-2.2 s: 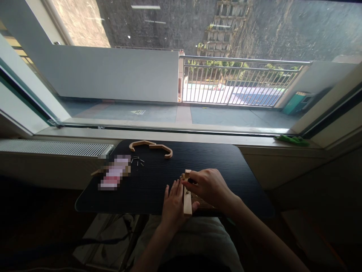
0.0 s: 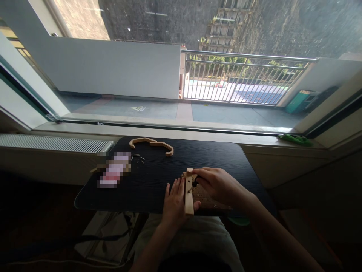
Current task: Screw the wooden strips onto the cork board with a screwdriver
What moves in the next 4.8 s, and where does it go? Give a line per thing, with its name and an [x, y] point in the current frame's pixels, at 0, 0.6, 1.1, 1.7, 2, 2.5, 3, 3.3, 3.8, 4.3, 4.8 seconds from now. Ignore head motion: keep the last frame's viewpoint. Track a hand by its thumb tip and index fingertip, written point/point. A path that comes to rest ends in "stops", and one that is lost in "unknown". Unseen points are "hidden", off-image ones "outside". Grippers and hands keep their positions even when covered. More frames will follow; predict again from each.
right hand: [197, 178]/[190, 175] [195, 184]/[182, 176] [200, 183]/[186, 177] [196, 183]/[185, 181] [191, 184]/[182, 180] [188, 186]/[187, 183] [188, 180]/[196, 182] [187, 179]/[196, 182] [186, 180]/[190, 180] [195, 183]/[187, 167] [196, 185]/[184, 175]

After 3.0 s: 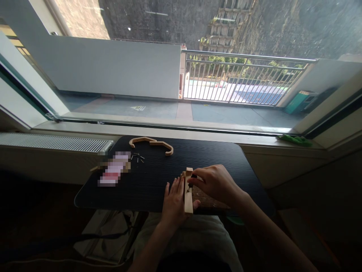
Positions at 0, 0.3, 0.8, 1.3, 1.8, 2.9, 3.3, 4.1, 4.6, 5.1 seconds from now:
right hand: [188, 179]/[195, 181] [187, 178]/[195, 181] [186, 179]/[189, 179] [195, 182]/[187, 166] [195, 184]/[183, 174] [193, 183]/[184, 175] [193, 183]/[185, 176] [192, 183]/[189, 180] [190, 182]/[192, 184] [191, 180]/[191, 179]

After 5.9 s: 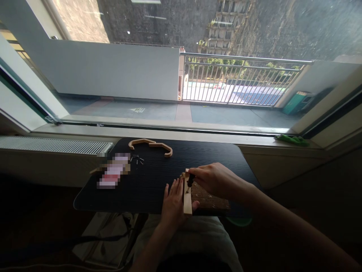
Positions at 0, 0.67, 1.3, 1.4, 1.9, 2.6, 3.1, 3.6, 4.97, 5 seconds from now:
black-handled screwdriver: [191, 181] [189, 183] [190, 182] [190, 182] [190, 180] [193, 171] stops
right hand: [195, 178]/[192, 179] [196, 182]/[195, 184] [196, 182]/[196, 182] [194, 181]/[196, 182] [189, 180]/[196, 180] [195, 170]/[199, 170] [193, 172]/[194, 172] [191, 172]/[194, 172] [188, 170]/[197, 174] [188, 170]/[197, 174]

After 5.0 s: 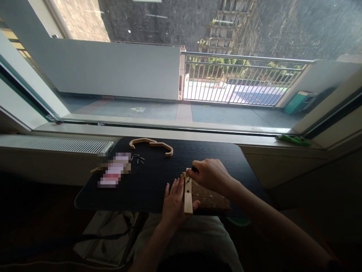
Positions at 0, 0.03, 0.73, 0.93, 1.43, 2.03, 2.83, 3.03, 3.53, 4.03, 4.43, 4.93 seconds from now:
right hand: [189, 170]/[198, 174] [189, 169]/[198, 174] [193, 169]/[189, 165] [192, 169]/[189, 168] [191, 171]/[190, 169] [190, 170]/[196, 169] [189, 166]/[196, 169] [193, 166]/[198, 170] [193, 170]/[193, 169] [193, 173]/[191, 170] [191, 172]/[194, 170] [189, 173]/[194, 174]

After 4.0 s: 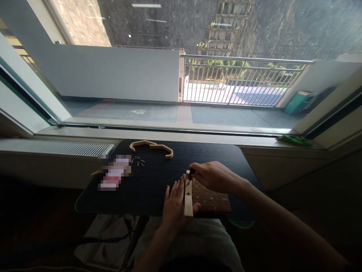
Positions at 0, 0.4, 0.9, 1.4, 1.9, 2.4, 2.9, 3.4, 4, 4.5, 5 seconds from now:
black-handled screwdriver: [191, 174] [192, 172] [191, 173] [192, 172] [202, 169] [210, 181] [213, 183] [209, 184] [206, 184] [201, 183] [201, 183]
brown cork board: [206, 196] [206, 196] [206, 196] [206, 196] [206, 196] [194, 194] [194, 193] [191, 191] stops
curved wooden strip: [188, 193] [188, 193] [188, 193] [188, 193] [188, 193] [176, 193] [174, 185] [174, 192] stops
right hand: [193, 175]/[192, 172] [191, 175]/[194, 173] [189, 175]/[195, 176] [189, 173]/[196, 176] [205, 166]/[210, 173] [218, 178]/[216, 184] [223, 179]/[218, 186] [219, 183]/[216, 190] [215, 181]/[208, 181] [210, 180]/[204, 179] [210, 180]/[204, 179]

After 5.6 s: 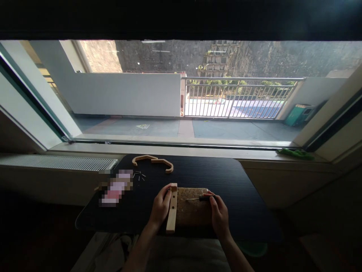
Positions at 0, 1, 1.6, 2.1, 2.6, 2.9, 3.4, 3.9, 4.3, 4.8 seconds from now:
curved wooden strip: [114, 184] [114, 184] [114, 184] [114, 184] [114, 184] [119, 180] [120, 179] [118, 167] [125, 172] [134, 175]
left hand: [170, 189]/[172, 185] [171, 194]/[173, 189] [160, 193]/[163, 189] [157, 174]/[158, 171] [136, 172]/[141, 170] [117, 177]/[122, 172] [113, 179]/[118, 177] [112, 172]/[114, 170] [124, 172]/[126, 170] [135, 172]/[134, 174]

